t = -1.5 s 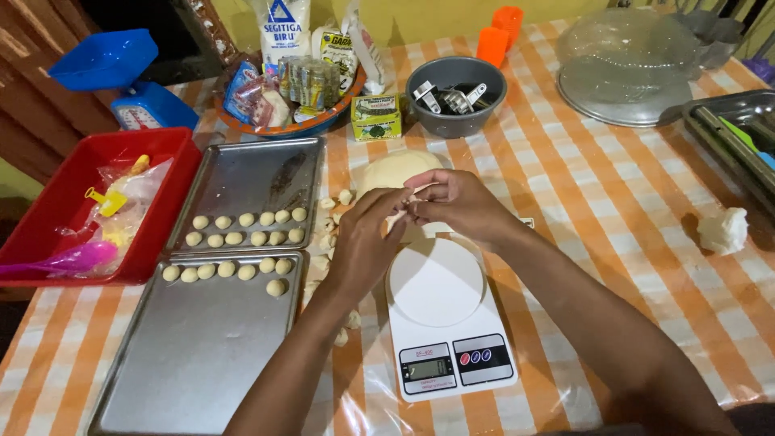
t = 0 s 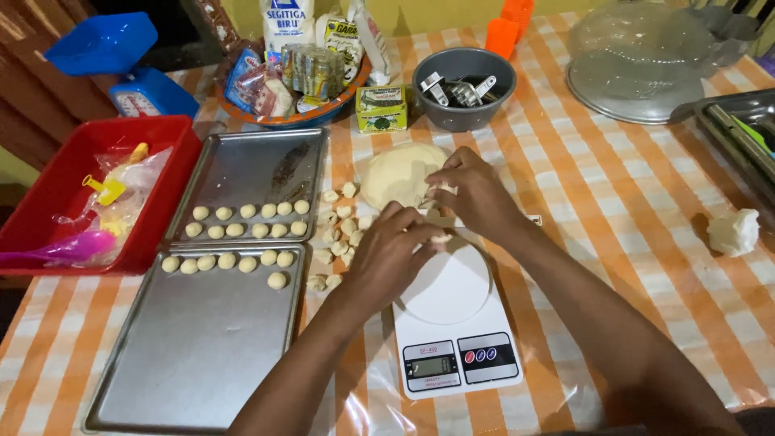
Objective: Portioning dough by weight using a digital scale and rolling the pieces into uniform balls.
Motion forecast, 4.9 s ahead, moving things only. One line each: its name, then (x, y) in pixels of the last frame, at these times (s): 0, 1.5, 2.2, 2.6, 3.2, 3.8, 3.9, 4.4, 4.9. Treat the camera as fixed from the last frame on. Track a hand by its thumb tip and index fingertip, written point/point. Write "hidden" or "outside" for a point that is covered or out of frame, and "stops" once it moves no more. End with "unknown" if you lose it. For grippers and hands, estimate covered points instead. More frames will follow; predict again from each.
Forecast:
white plastic spatula: (458, 222) (454, 224) (455, 224) (455, 225) (464, 227) (464, 227) (464, 227) (464, 227) (473, 205)
small dough piece: (440, 240) (434, 263) (434, 263) (434, 263) (409, 209) (402, 217) (395, 211) hidden hidden
left hand: (432, 245)/(442, 239) (394, 252)/(393, 262) (392, 247)/(389, 260) (400, 239)/(406, 233) (406, 218)/(409, 205) (395, 221)/(411, 203) (384, 220)/(394, 212) (362, 267)/(369, 261) (354, 255)/(374, 248)
right hand: (435, 192)/(424, 185) (455, 230)/(454, 223) (455, 231)/(455, 222) (455, 233)/(458, 224) (433, 203)/(430, 204) (401, 223)/(403, 229) (410, 214)/(404, 218) (464, 210)/(463, 201) (468, 213)/(468, 200)

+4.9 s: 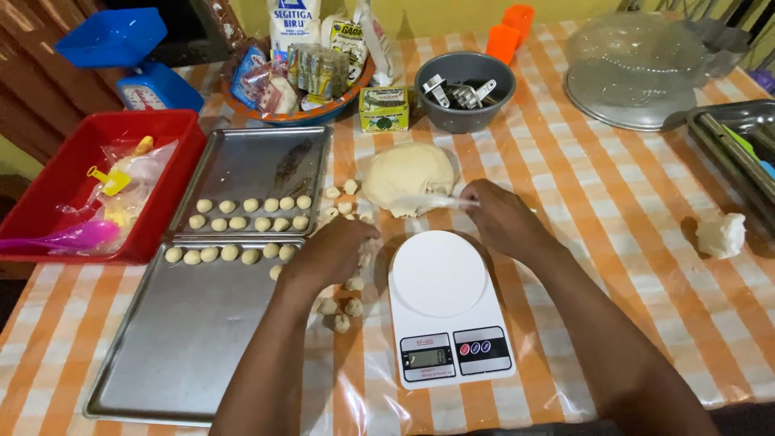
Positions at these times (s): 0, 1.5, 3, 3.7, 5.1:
white plastic spatula: (470, 203) (453, 213) stops
small dough piece: hidden hidden (412, 202) (402, 214) (407, 208)
left hand: (354, 250)/(374, 245) (395, 225)/(390, 234) (413, 227)/(409, 196) (394, 209)/(391, 181) (409, 224)/(402, 203)
right hand: (466, 213)/(466, 200) (448, 221)/(439, 212) (404, 213)/(409, 200) (407, 222)/(393, 207) (402, 211)/(397, 207)

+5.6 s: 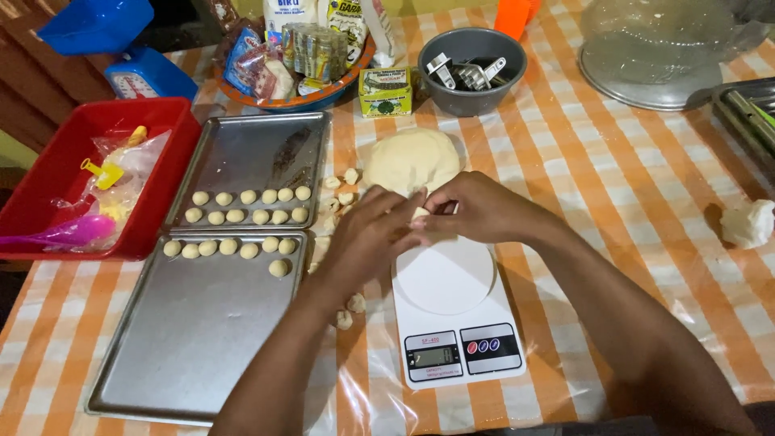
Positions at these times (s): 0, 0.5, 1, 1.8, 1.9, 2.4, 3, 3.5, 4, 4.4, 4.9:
white plastic spatula: (466, 211) (466, 211) (466, 211) (466, 211) (466, 211) (466, 211) (466, 211) (466, 211) (466, 211) (466, 211) (504, 156)
small dough piece: (420, 214) (435, 260) (438, 260) (438, 260) (438, 260) (439, 259) (401, 195) (376, 183) (336, 160) (338, 161) (342, 164)
left hand: (420, 236)/(427, 195) (349, 179)/(363, 181) (411, 220)/(402, 227) (407, 225)/(393, 233) (406, 227)/(393, 235) (447, 275)/(442, 253) (401, 214)/(410, 188) (376, 186)/(384, 174) (343, 155)/(342, 151) (349, 163)/(344, 163) (427, 197)/(416, 201)
right hand: (420, 227)/(423, 229) (443, 268)/(459, 253) (464, 223)/(465, 208) (470, 221)/(463, 205) (470, 220)/(461, 206) (469, 222)/(462, 210) (401, 205)/(399, 194) (408, 189)/(406, 186) (427, 181)/(421, 182) (454, 196)/(455, 186) (495, 162)/(487, 153)

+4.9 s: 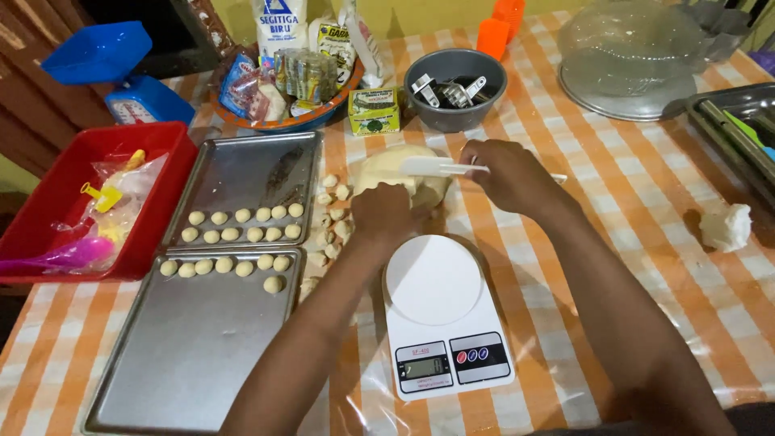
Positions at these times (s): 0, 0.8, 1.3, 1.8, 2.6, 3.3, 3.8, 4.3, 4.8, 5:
white plastic spatula: (480, 170) (447, 209) (463, 215) stops
small dough piece: hidden hidden (401, 212) (395, 206) (406, 224) (425, 274) stops
left hand: (411, 210)/(401, 214) (395, 226)/(394, 233) (398, 223)/(384, 228) (393, 219)/(388, 203) (421, 230)/(402, 218) (367, 237)/(371, 240) (374, 241)/(371, 249) (379, 242)/(373, 249) stops
right hand: (472, 175)/(465, 167) (431, 212)/(425, 219) (417, 201)/(412, 189) (405, 203)/(397, 203) (402, 221)/(399, 232) (448, 214)/(443, 211) (448, 232)/(436, 202) stops

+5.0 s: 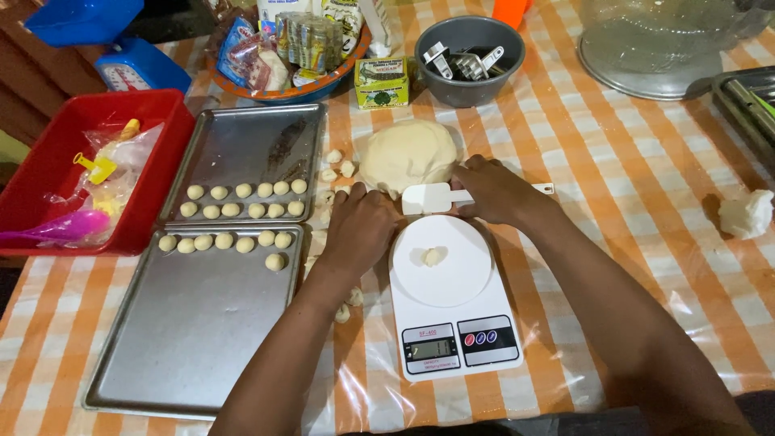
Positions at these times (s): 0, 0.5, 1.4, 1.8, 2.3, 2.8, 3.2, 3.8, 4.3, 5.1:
white digital kitchen scale: (453, 294) (453, 294) (453, 294) (453, 294) (454, 297) (475, 299) (508, 290) (596, 249) stops
white plastic spatula: (477, 194) (477, 194) (477, 194) (496, 170) (509, 235) (573, 238) (596, 208) stops
small dough piece: (434, 256) (433, 246) (378, 222) (378, 229) (378, 229) (378, 229) (378, 229) (378, 229) (396, 204) (433, 215)
left hand: (390, 220)/(379, 227) (437, 257)/(436, 234) (377, 232)/(379, 223) (375, 203)/(376, 210) (403, 283)/(390, 306) (423, 290)/(423, 311) (457, 290)/(451, 267) (479, 302)/(467, 297) (338, 250)/(332, 257) (317, 247)/(316, 237)
right hand: (461, 212)/(447, 175) (461, 211)/(445, 177) (458, 210)/(448, 179) (499, 175)/(492, 170) (496, 205)/(514, 183) (557, 208)/(589, 198) (552, 294)/(553, 262) (456, 218)/(453, 217) (409, 226)/(392, 212) (454, 248)/(427, 229)

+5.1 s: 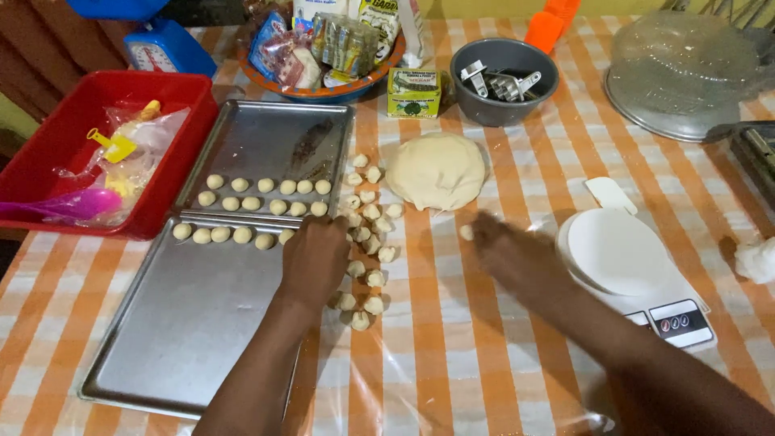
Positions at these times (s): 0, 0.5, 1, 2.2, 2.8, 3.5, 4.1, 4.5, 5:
small dough piece: (466, 231) hidden hidden hidden hidden hidden (439, 241) hidden hidden
left hand: (337, 251)/(337, 241) (339, 245)/(342, 243) (343, 248)/(344, 239) (348, 248)/(348, 241) (351, 248)/(346, 240) (352, 246)/(347, 238) (385, 226)/(366, 197) (537, 306)/(513, 212) (470, 248)/(469, 180)
right hand: (479, 266)/(454, 244) (417, 287)/(418, 254) (439, 280)/(448, 246) (424, 287)/(432, 244) (416, 297)/(419, 256) (440, 276)/(438, 255) (438, 247)/(427, 236) (511, 182)/(418, 192) (485, 220)/(401, 220)

